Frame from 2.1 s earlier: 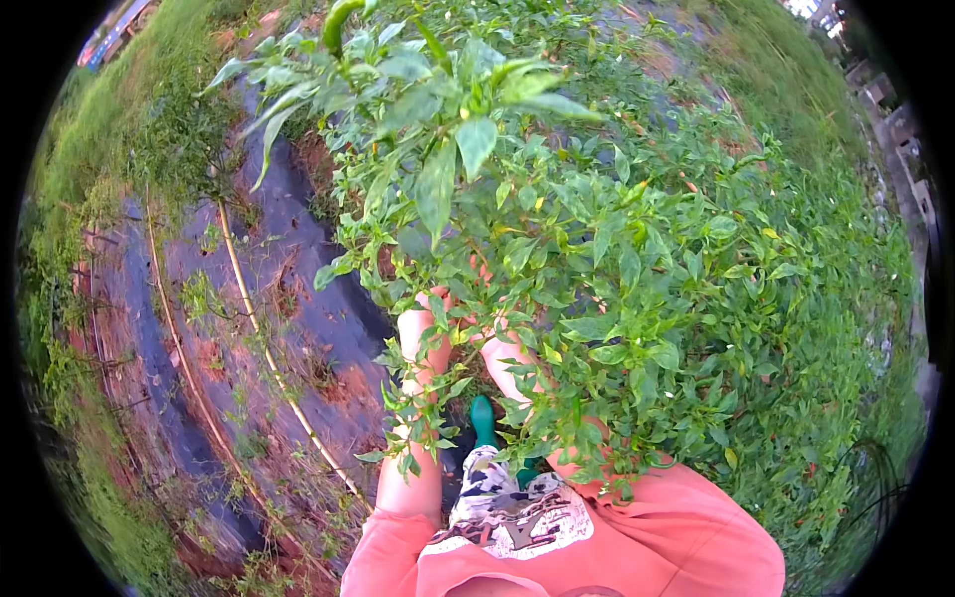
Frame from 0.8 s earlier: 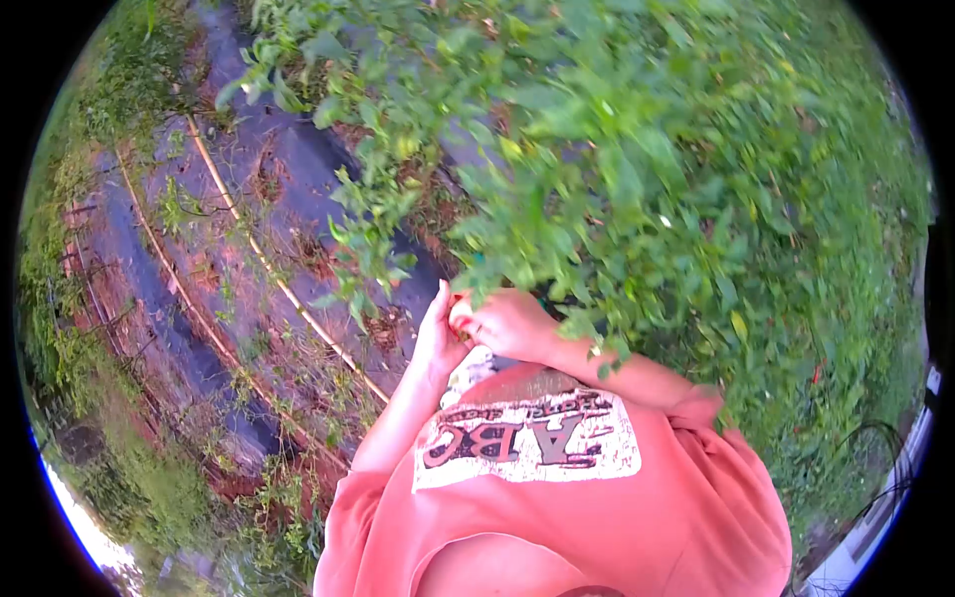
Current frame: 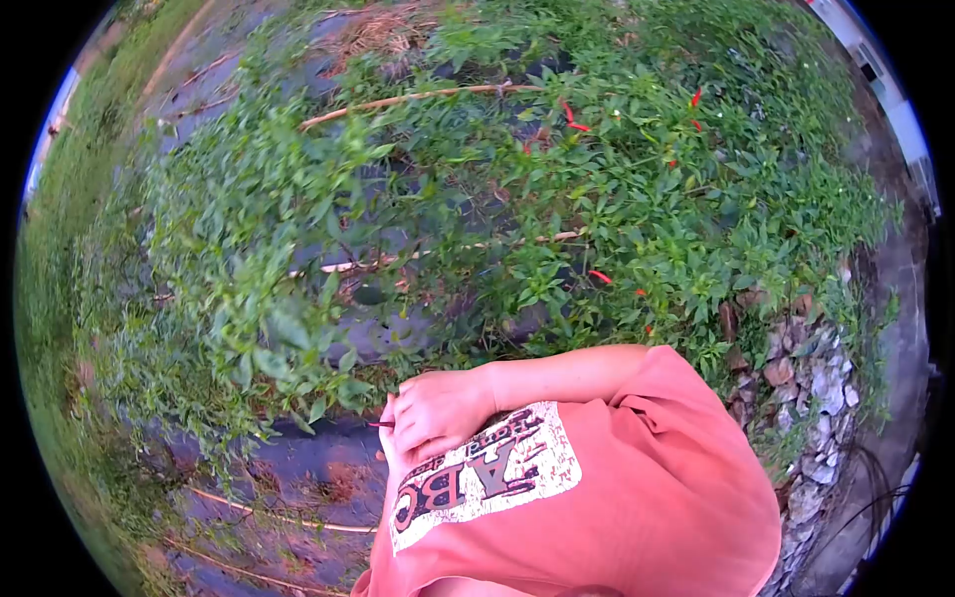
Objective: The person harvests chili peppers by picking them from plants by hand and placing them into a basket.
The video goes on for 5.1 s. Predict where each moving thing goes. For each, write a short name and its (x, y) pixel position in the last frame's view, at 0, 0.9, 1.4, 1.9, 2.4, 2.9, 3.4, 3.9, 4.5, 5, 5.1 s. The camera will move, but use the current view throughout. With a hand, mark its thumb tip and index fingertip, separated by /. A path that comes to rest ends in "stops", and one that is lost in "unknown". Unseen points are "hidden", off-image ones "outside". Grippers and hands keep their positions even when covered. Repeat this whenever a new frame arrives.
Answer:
bunch of red chili peppers: (384, 424) (486, 388) (449, 397) (434, 387) (438, 386) (444, 388) (464, 378) (475, 381) (483, 378) (492, 385) (491, 383)
left hand: (403, 387)/(418, 375) (474, 344)/(510, 364) (434, 356)/(473, 374) (420, 350)/(454, 364) (426, 349)/(458, 361) (430, 350)/(466, 362) (455, 349)/(485, 361) (471, 349)/(499, 360) (480, 347)/(506, 359) (492, 351)/(515, 371) (492, 351)/(515, 371)
right hand: (428, 458)/(419, 447) (605, 287)/(595, 286) (618, 304)/(611, 304) (631, 304)/(622, 299) (629, 304)/(617, 299) (594, 302)/(594, 299) (560, 394)/(556, 384) (628, 428)/(627, 426) (615, 438)/(614, 440) stops

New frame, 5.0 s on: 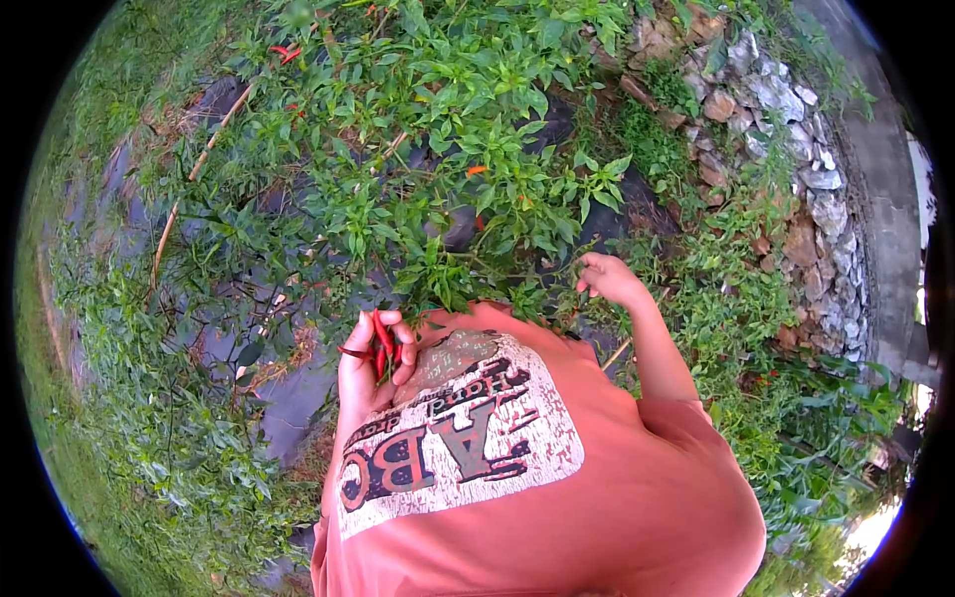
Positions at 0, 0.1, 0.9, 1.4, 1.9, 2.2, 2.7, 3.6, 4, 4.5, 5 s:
bunch of red chili peppers: (382, 346) (381, 345) (389, 337) (389, 327) (394, 327) (393, 330) (393, 320) (388, 327) (369, 343) (373, 379) (374, 380)
red chili pepper: (479, 222) (479, 222) (479, 222) (479, 222) (479, 222) (479, 222) (479, 222) (479, 222) (479, 222) (489, 244) (497, 262)
left hand: (357, 317)/(392, 316) (358, 316)/(392, 316) (370, 309)/(400, 313) (371, 295)/(404, 301) (373, 295)/(407, 295) (371, 297)/(403, 296) (371, 291)/(404, 288) (375, 283)/(406, 282) (346, 316)/(376, 322) (350, 350)/(382, 360) (351, 353)/(382, 362)
right hand: (586, 275)/(577, 270) (586, 276)/(580, 277) (574, 289)/(582, 292) (579, 278)/(571, 278) (528, 206)/(533, 193) (543, 208)/(545, 196) (556, 196)/(557, 193) (403, 314)/(383, 311) (570, 163)/(567, 161) unknown

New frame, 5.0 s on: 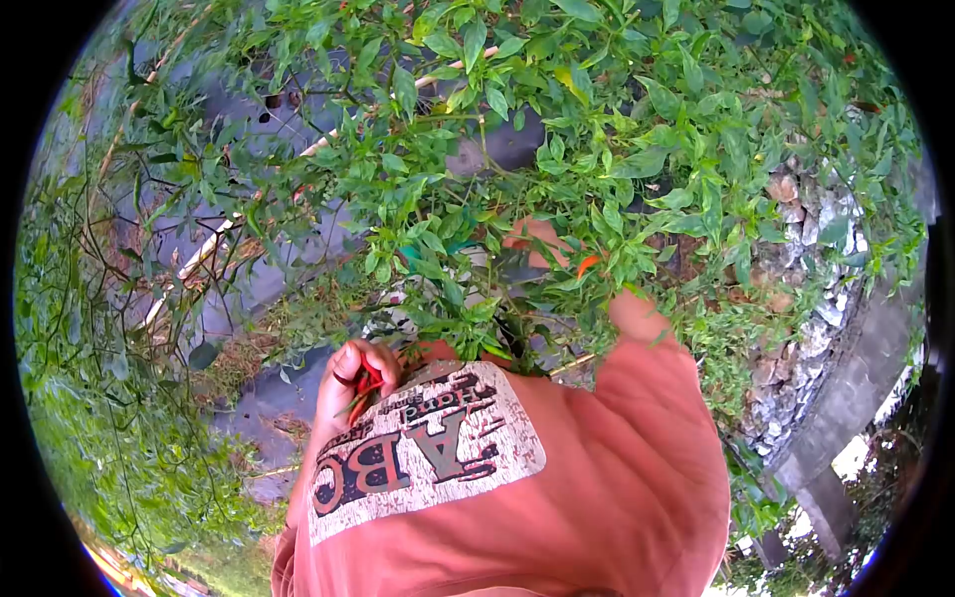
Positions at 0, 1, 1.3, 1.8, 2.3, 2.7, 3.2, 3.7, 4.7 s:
bunch of red chili peppers: (364, 387) (371, 385) (373, 385) (372, 381) (349, 356) (343, 295) (331, 308) (394, 323) (415, 361)
red chili pepper: (512, 237) hidden hidden hidden hidden (357, 447) hidden hidden hidden
right hand: (528, 251)/(526, 238) (613, 249)/(613, 234) (610, 275)/(610, 259) (616, 307)/(617, 289) (642, 263)/(646, 257) (489, 387)/(471, 393) (331, 200)/(310, 181) (389, 50)/(401, 34) outside

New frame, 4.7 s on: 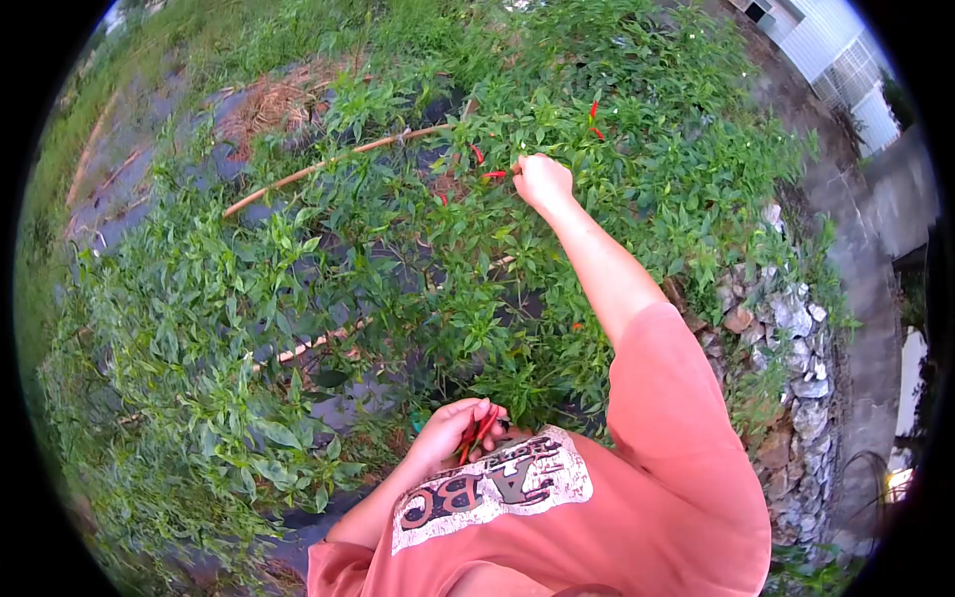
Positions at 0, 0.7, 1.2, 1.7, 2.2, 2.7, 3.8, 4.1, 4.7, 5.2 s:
bunch of red chili peppers: (477, 431) (477, 424) (477, 420) (472, 426) hidden hidden (464, 417) (462, 416) (456, 420) (454, 422)
red chili pepper: (495, 175) (548, 155) hidden hidden hidden hidden hidden hidden hidden hidden
right hand: (521, 176)/(519, 172) (536, 167)/(539, 162) (550, 181)/(547, 176) (531, 177)/(530, 172) (531, 182)/(531, 185) (529, 180)/(537, 176) (503, 184)/(504, 181) (499, 187)/(502, 187) (500, 189)/(503, 188) (498, 171)/(500, 171)

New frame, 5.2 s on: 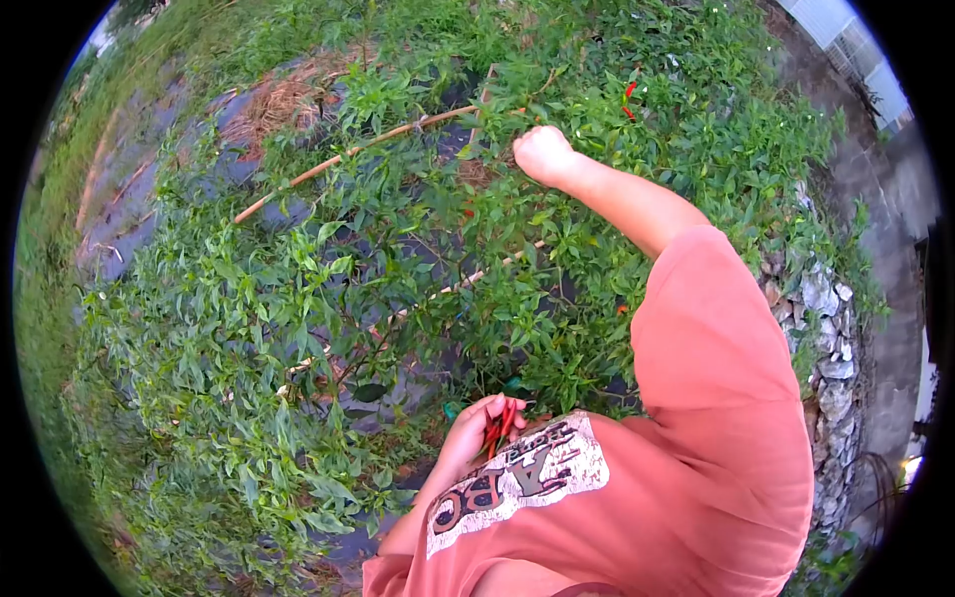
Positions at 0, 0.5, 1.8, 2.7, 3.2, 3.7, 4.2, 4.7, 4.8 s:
bunch of red chili peppers: (498, 427) (464, 392) (486, 440) stops
left hand: (497, 396)/(519, 404) (466, 370)/(486, 377) (476, 411)/(500, 412) (464, 418)/(493, 415) stops
right hand: (528, 158)/(530, 157) (481, 444)/(462, 449) (488, 210)/(488, 210) (494, 235)/(491, 229) (499, 232)/(493, 228) (503, 232)/(499, 226) (492, 239)/(485, 229) (500, 230)/(497, 222) (501, 220)/(499, 210)

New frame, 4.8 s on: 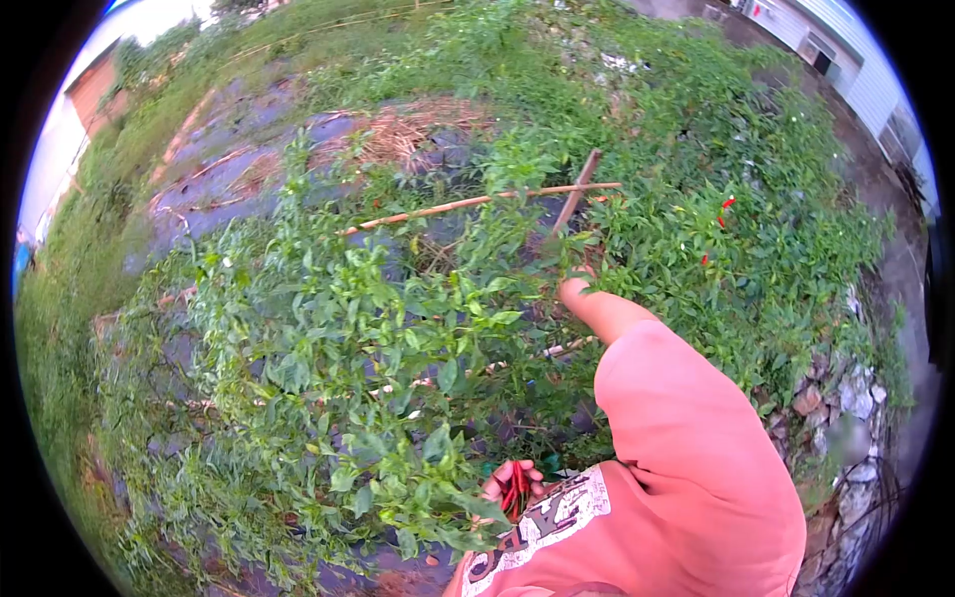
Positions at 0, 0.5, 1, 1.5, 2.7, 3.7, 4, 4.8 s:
bunch of red chili peppers: (515, 488) (520, 488) (519, 490) hidden (532, 462) (575, 480) (589, 475) (589, 469)
red chili pepper: (722, 222) (722, 222) (722, 222) (722, 222) (722, 222) (698, 209) (693, 208) hidden
right hand: (570, 297)/(571, 288) (560, 287)/(560, 280) (565, 293)/(563, 288) (565, 298)/(559, 280) (552, 510)/(542, 508) (712, 220)/(707, 216) (701, 216)/(697, 211) (727, 236)/(720, 230)

